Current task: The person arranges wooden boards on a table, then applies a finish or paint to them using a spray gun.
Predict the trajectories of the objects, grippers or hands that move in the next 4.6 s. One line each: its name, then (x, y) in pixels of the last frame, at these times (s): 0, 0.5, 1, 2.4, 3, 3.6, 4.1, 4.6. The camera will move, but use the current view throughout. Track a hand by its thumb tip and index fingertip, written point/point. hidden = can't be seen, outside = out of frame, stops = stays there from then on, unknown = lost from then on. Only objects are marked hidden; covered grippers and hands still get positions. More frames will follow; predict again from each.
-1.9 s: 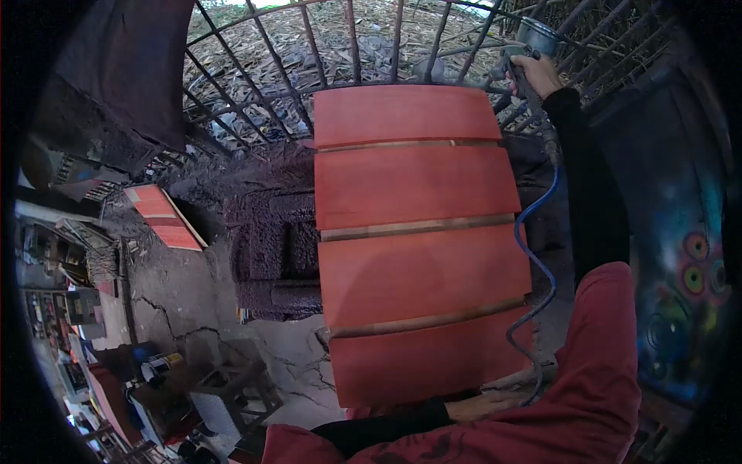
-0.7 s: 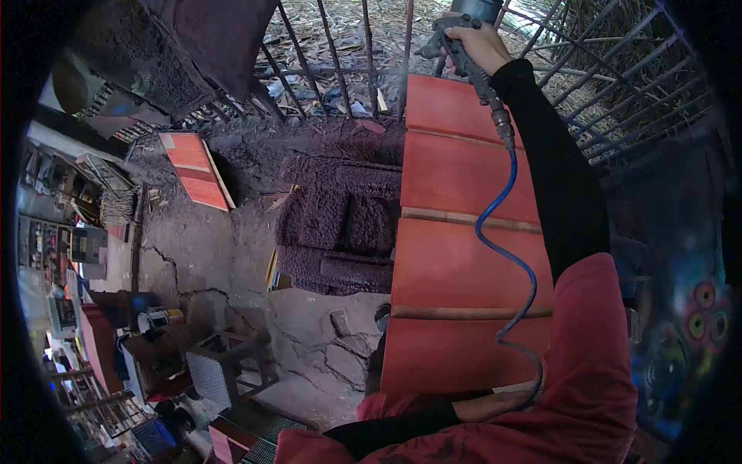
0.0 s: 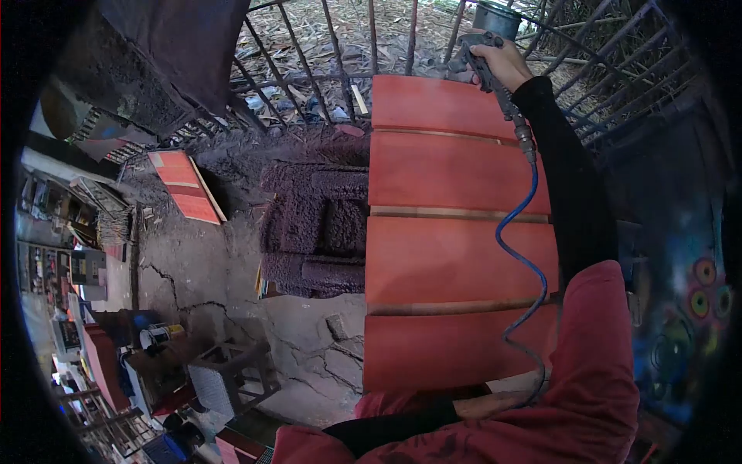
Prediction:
metal spray gun with paint cup: (487, 46) (578, 77) (586, 88) (506, 55) (609, 100) (529, 72) (426, 46) (522, 73)
blue coiled air hose: (536, 269) (577, 283) (583, 290) (550, 283) (593, 304) (554, 294) (519, 283) (553, 295)
left hand: (518, 404)/(530, 402) (533, 401)/(546, 404) (542, 397)/(554, 401) (521, 405)/(535, 399) (542, 408)/(555, 412) (522, 407)/(537, 404) (509, 407)/(526, 402) (520, 409)/(534, 406)
right hand: (474, 47)/(467, 34) (570, 77)/(563, 63) (576, 90)/(570, 73) (498, 61)/(488, 42) (599, 105)/(593, 87) (521, 79)/(512, 60) (421, 55)/(410, 37) (514, 81)/(503, 61)

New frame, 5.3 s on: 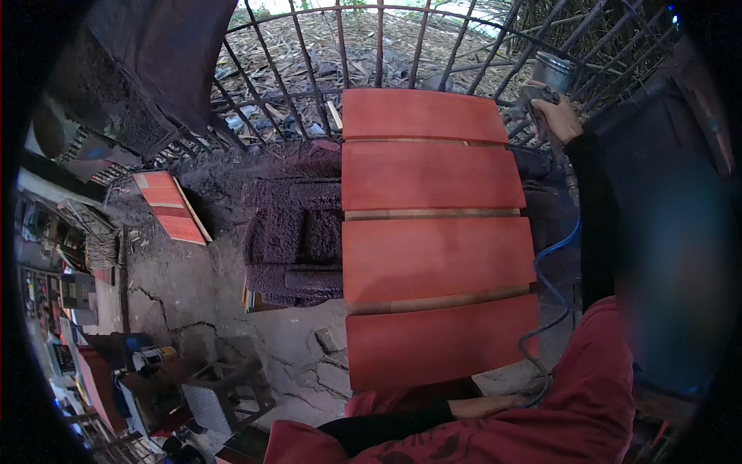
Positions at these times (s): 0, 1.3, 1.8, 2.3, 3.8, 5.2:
metal spray gun with paint cup: (543, 93) (490, 90) (577, 111) (581, 126) (425, 104) (516, 132)
blue coiled air hose: (559, 296) (538, 296) (571, 308) (581, 321) (487, 311) (528, 328)
left hand: (518, 402)/(526, 400) (513, 405)/(522, 402) (525, 408)/(529, 408) (537, 407)/(542, 408) (501, 421)/(514, 410) (510, 424)/(516, 420)
right hand: (535, 101)/(526, 82) (484, 96)/(474, 78) (570, 119)/(564, 102) (575, 133)/(568, 117) (421, 113)/(408, 92) (514, 142)/(503, 118)

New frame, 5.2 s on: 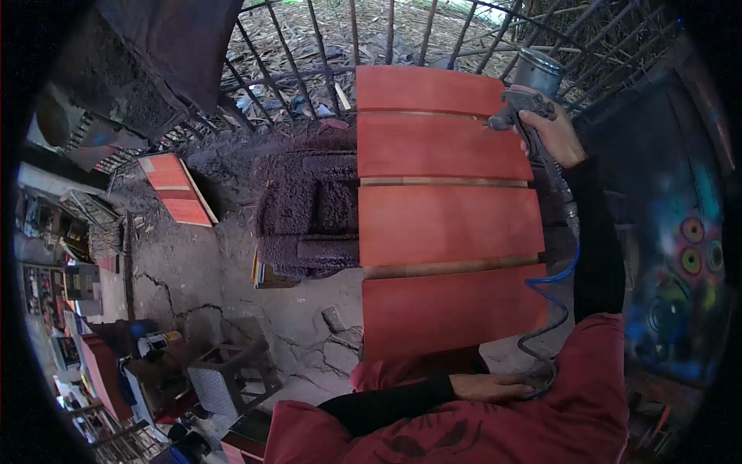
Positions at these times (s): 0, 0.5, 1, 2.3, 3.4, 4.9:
metal spray gun with paint cup: (525, 102) (423, 86) (508, 104) (476, 110) (604, 148) (446, 152)
blue coiled air hose: (540, 291) (498, 291) (531, 296) (521, 304) (577, 322) (508, 333)
left hand: (527, 388)/(530, 387) (514, 393)/(521, 392) (518, 394)/(527, 392) (513, 398)/(526, 392) (515, 402)/(528, 398) (511, 411)/(521, 386)
right hand: (524, 111)/(513, 90) (423, 99)/(407, 77) (503, 115)/(491, 92) (475, 123)/(461, 99) (596, 158)/(589, 136) (448, 171)/(431, 141)

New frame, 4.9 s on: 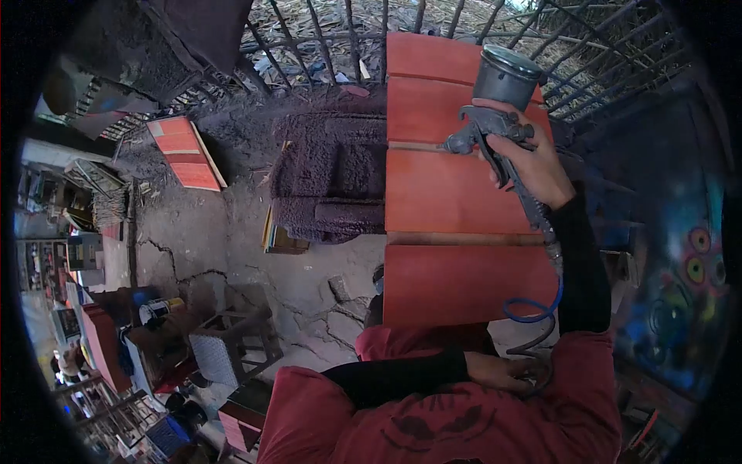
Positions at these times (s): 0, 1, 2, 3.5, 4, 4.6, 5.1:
metal spray gun with paint cup: (493, 118) (632, 180) (486, 161) (616, 219) (533, 208) (536, 221) (625, 236)
blue coiled air hose: (527, 311) (594, 335) (507, 341) (564, 353) (522, 345) (522, 376) (569, 370)
left hand: (527, 390)/(536, 367) (533, 395)/(546, 384) (494, 408)/(504, 392) (524, 371)/(530, 358) (476, 355)/(485, 343) (364, 351)/(360, 348) (370, 347)/(367, 342)
right hand: (494, 137)/(478, 106) (625, 192)/(622, 167) (485, 186)/(474, 143) (609, 234)/(608, 206) (527, 230)/(520, 189) (528, 244)/(520, 205) (616, 251)/(617, 222)

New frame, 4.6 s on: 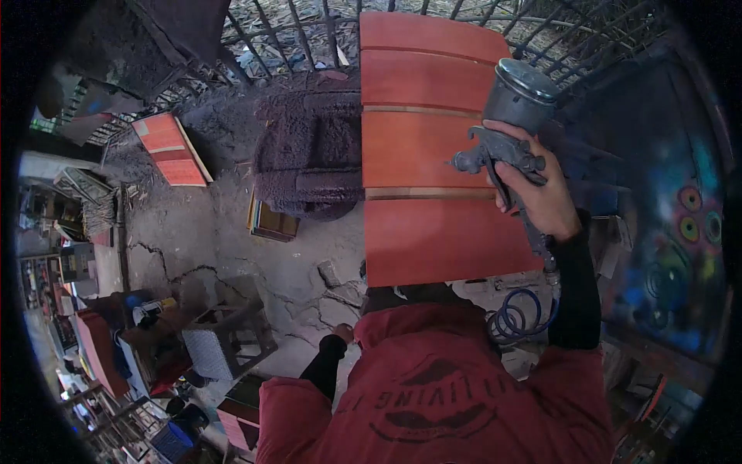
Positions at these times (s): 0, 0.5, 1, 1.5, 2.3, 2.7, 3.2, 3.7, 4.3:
metal spray gun with paint cup: (507, 143) (607, 169) (597, 177) (502, 160) (463, 198) (574, 211) (635, 231) (598, 241) (467, 256)
blue coiled air hose: (519, 313) (571, 316) (562, 319) (500, 330) (484, 366) (548, 360) (578, 355) (553, 374) (475, 404)
left hand: (356, 330)/(351, 328) (361, 327)/(358, 323) (362, 329)/(357, 324) (357, 338)/(352, 329) (362, 349)/(356, 337) (373, 345)/(366, 336) (374, 347)/(369, 339) (361, 349)/(355, 346) (348, 349)/(346, 343)
right hand: (502, 166)/(487, 129) (600, 185)/(596, 156) (592, 193)/(589, 164) (498, 184)/(486, 143) (464, 223)/(447, 183) (568, 231)/(560, 197) (627, 245)/(627, 217) (592, 260)/(591, 227) (463, 281)/(449, 238)

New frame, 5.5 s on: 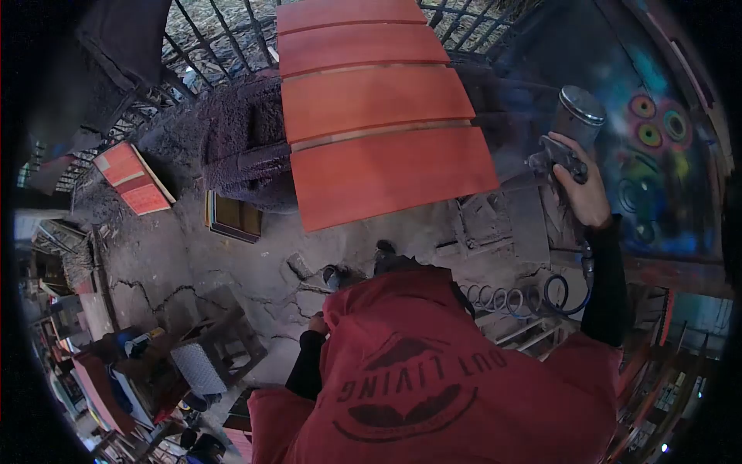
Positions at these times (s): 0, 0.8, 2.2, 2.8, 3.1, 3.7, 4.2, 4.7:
metal spray gun with paint cup: (563, 150) (404, 171) (550, 180) (439, 201) (337, 232) hidden hidden (590, 164)
blue coiled air hose: (533, 298) (436, 333) (513, 319) (437, 350) (380, 359) (542, 242) (558, 203) (549, 205)
left hand: (335, 316)/(329, 311) (326, 322)/(326, 318) (328, 323)/(323, 318) (317, 327)/(313, 324) (313, 331)/(312, 327) (344, 318)/(341, 315) (375, 320)/(371, 316) (397, 282)/(389, 279)
right hand: (557, 167)/(551, 137) (406, 198)/(386, 156) (545, 197)/(540, 166) (435, 225)/(422, 184) (364, 246)/(346, 202) (599, 161)/(605, 142) (598, 154)/(604, 147) (586, 157)/(591, 153)

